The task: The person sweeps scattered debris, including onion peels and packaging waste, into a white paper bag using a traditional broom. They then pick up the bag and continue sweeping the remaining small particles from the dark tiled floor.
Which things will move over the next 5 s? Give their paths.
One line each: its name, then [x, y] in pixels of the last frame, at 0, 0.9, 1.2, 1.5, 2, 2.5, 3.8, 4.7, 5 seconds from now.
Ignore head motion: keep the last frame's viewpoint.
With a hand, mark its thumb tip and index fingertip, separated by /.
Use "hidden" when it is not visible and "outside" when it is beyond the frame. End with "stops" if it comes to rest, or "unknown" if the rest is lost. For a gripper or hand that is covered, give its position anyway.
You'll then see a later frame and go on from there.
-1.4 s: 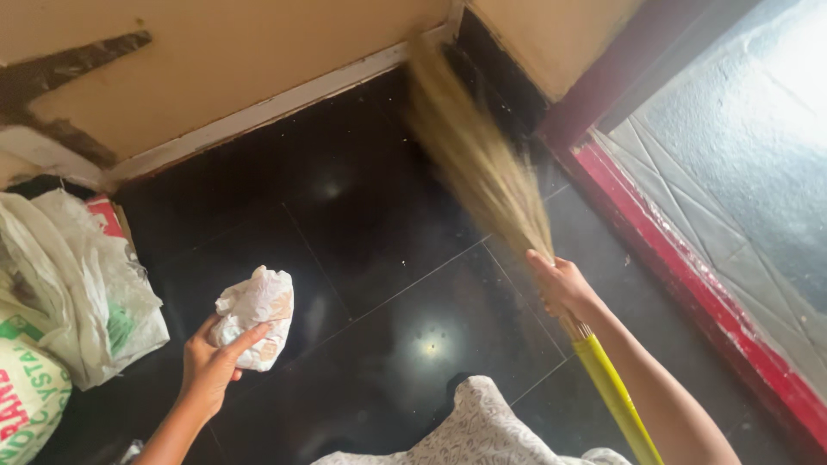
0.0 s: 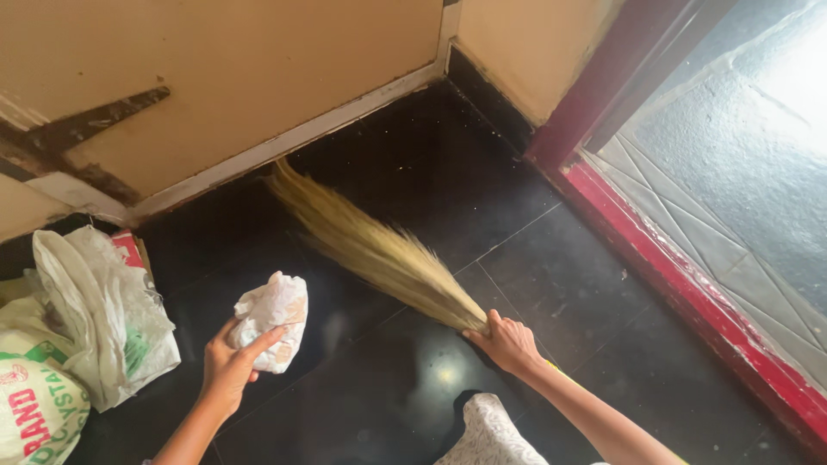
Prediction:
grass broom with yellow-green handle: [446, 300] [519, 239] [546, 219] [554, 219] [536, 235] [513, 253] [552, 276] [528, 250] [528, 250]
crumpled white paper bag: [273, 320] [275, 315] [276, 313] [281, 314] [275, 317] [277, 313] [271, 307] [308, 308] [313, 301]
left hand: [279, 333]/[266, 319] [282, 327]/[268, 310] [281, 328]/[267, 311] [288, 325]/[275, 309] [281, 331]/[267, 312] [284, 328]/[268, 309] [280, 321]/[264, 301] [310, 329]/[288, 309] [316, 325]/[304, 297]
right hand: [466, 332]/[493, 326] [571, 315]/[580, 299] [583, 280]/[577, 288] [588, 289]/[581, 294] [583, 305]/[575, 309] [564, 322]/[554, 328] [618, 359]/[606, 363] [438, 322]/[473, 274] [372, 254]/[409, 216]

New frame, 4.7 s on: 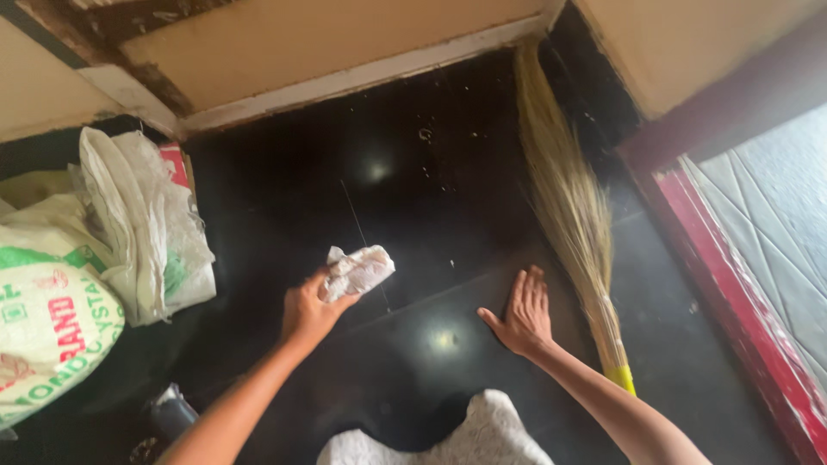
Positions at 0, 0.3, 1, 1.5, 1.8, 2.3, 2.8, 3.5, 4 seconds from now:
small bits of peel debris: [426, 142] [426, 142] [426, 142] [426, 142] [426, 142] [426, 142] [415, 170] [420, 190] [424, 229]
left hand: [357, 294]/[338, 269] [359, 290]/[354, 259] [350, 294]/[358, 265] [351, 295]/[362, 268] [353, 294]/[365, 267] [357, 293]/[367, 267] [357, 294]/[369, 265] [371, 303]/[369, 263] [363, 305]/[339, 267]
right hand: [479, 310]/[524, 269] [423, 228]/[469, 195] [387, 152]/[411, 122] [406, 180]/[450, 158] [427, 165]/[458, 142] [434, 225]/[469, 200] [432, 199]/[432, 170] [437, 222]/[434, 208] [442, 249]/[437, 245]

